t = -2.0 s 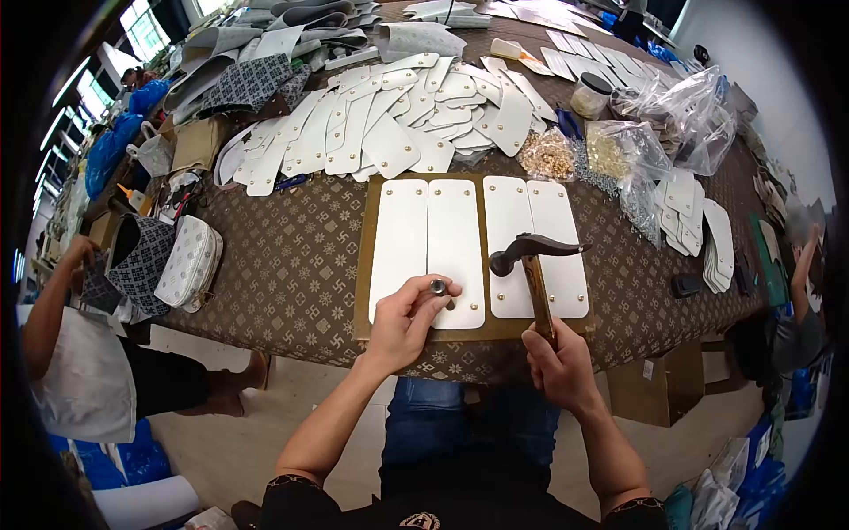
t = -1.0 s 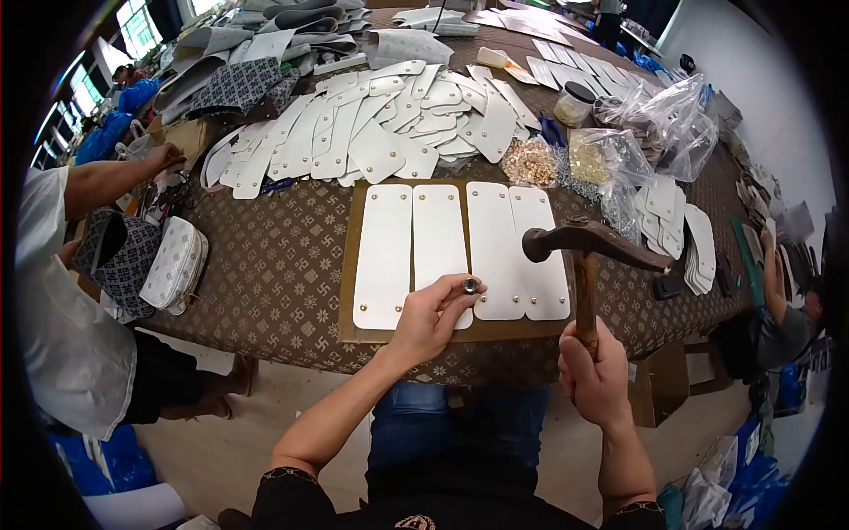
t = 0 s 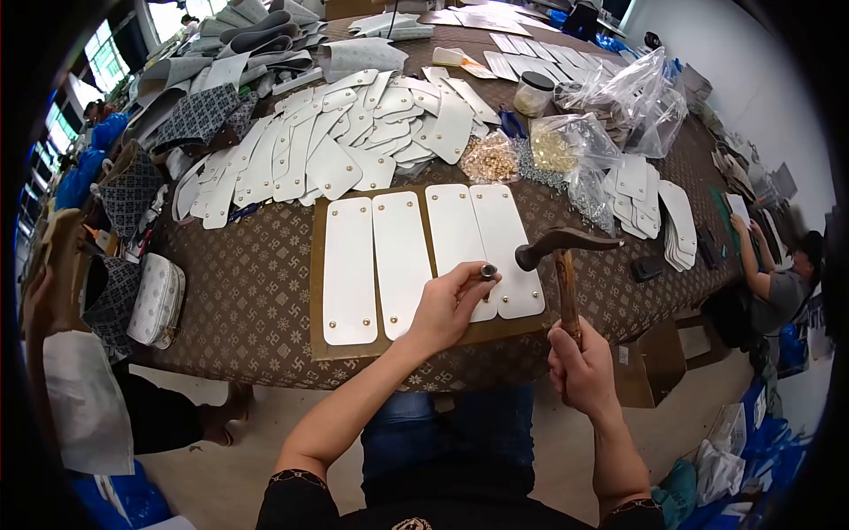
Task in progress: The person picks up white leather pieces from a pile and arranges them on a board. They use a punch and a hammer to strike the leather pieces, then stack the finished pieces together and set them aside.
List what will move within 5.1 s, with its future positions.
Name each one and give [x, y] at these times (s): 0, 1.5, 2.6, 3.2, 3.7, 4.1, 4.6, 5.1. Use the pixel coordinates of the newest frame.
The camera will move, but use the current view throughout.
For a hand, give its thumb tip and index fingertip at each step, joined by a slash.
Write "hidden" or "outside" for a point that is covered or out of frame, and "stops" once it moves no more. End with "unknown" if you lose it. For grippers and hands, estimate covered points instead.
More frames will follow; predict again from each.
wooden-handled hammer: [566, 285] [559, 315] [616, 274] [604, 290] stops
small metal punch: [488, 273] [509, 285] [546, 276] [334, 306] [346, 311] [348, 315] [352, 316] [358, 324]
white studded leather piece: [456, 242] [456, 242] [456, 242] [456, 242] [456, 242] [456, 242] [469, 229] [423, 259]
white studded leather piece: [507, 246] [507, 246] [507, 246] [500, 240] [526, 229] [477, 246] [486, 218] [425, 248]
left hand: [485, 284]/[491, 270] [512, 296]/[517, 281] [546, 286]/[548, 273] [355, 313]/[330, 288] [366, 324]/[346, 297] [370, 326]/[349, 298] [374, 331]/[352, 306] [379, 335]/[358, 310]
right hand: [555, 328]/[553, 342] [561, 347]/[572, 348] [611, 302]/[619, 313] [495, 305]/[528, 265] [539, 250]/[545, 232] [487, 284]/[507, 268] [499, 238]/[494, 233] [443, 272]/[448, 265]

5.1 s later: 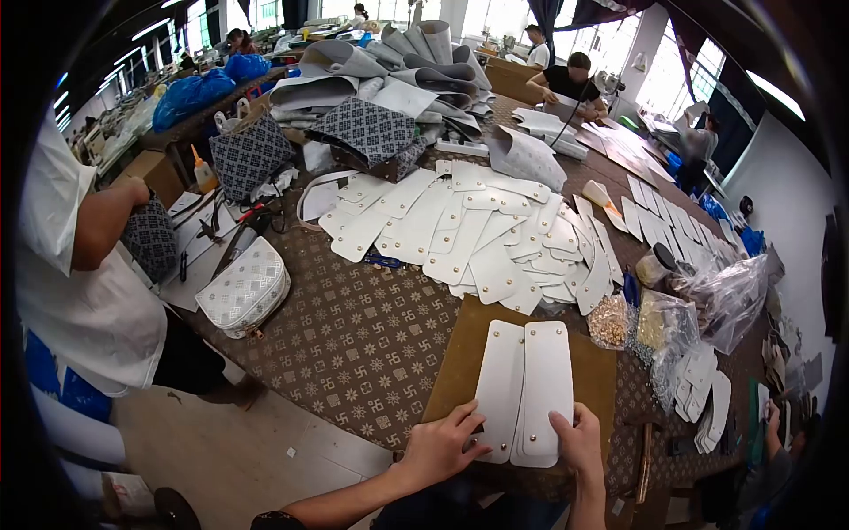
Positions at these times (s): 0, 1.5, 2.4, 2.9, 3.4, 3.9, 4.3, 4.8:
small metal punch: [475, 432] [492, 440] [470, 420] [486, 427] hidden hidden hidden hidden
white studded leather piece: [499, 390] [710, 409] hidden hidden hidden hidden hidden hidden
white studded leather piece: [528, 397] [723, 410] hidden hidden hidden hidden hidden hidden
white studded leather piece: [539, 394] [716, 406] hidden hidden hidden hidden hidden hidden
white studded leather piece: [549, 388] [719, 405] hidden hidden hidden hidden hidden hidden
white studded leather piece: [594, 281] [594, 281] [594, 281] [589, 278] [627, 245] [603, 253] [607, 232] [605, 243]
left hand: [489, 447]/[480, 421] [513, 440]/[503, 426] [486, 418]/[482, 411] [501, 421]/[497, 412] unknown
right hand: [555, 414]/[557, 407] [727, 423]/[742, 403] [674, 418]/[680, 405] [588, 270]/[606, 274] [639, 239]/[633, 234] [606, 247]/[614, 259] [610, 234]/[605, 235] [608, 241]/[606, 243]

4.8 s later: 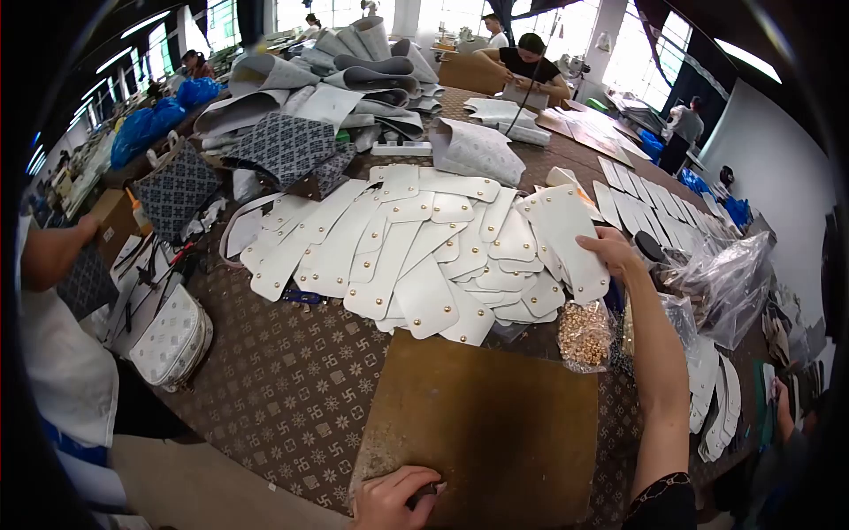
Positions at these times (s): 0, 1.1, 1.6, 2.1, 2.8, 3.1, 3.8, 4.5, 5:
small metal punch: hidden hidden hidden [369, 467] [404, 486] hidden hidden hidden [431, 502]
white studded leather piece: [574, 241] [551, 457] [533, 461] [548, 467] [550, 468] [564, 472] [572, 464] [576, 456] [578, 463]
white studded leather piece: [560, 241] [526, 452] [497, 455] [521, 464] [525, 463] [529, 462] stops
white studded leather piece: [547, 242] [508, 455] [477, 458] [482, 467] [481, 467] [479, 457] [472, 443] stops
white studded leather piece: [341, 244] [348, 246] [408, 444] [414, 459] [427, 478] stops
right hand: [578, 239]/[576, 240] [561, 456]/[551, 445] [535, 457]/[523, 446] [555, 463]/[544, 453] [555, 468]/[552, 458] [569, 468]/[560, 461] [579, 454]/[567, 447] [580, 452]/[600, 435] [574, 479]/[599, 456]

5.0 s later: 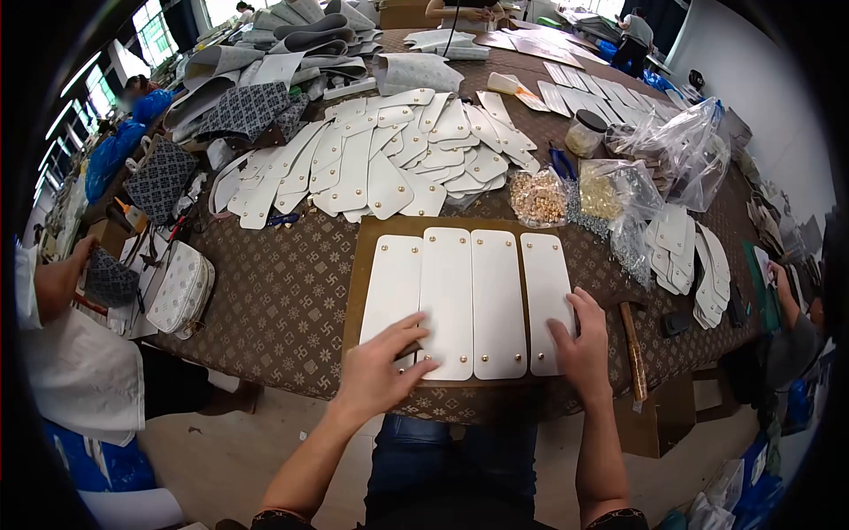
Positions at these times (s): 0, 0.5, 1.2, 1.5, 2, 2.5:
small metal punch: [409, 350] hidden hidden hidden hidden [309, 302]
white studded leather piece: [391, 294] [387, 314] [387, 303] stops
left hand: [435, 367]/[425, 336] [390, 395]/[367, 346] [392, 383]/[366, 338] [389, 383]/[365, 336] [389, 383]/[365, 336] [319, 310]/[326, 300]
right hand: [551, 323]/[571, 298] [432, 365]/[446, 308] [432, 366]/[435, 314] [522, 356]/[540, 314] [520, 354]/[539, 313] [619, 340]/[638, 325]

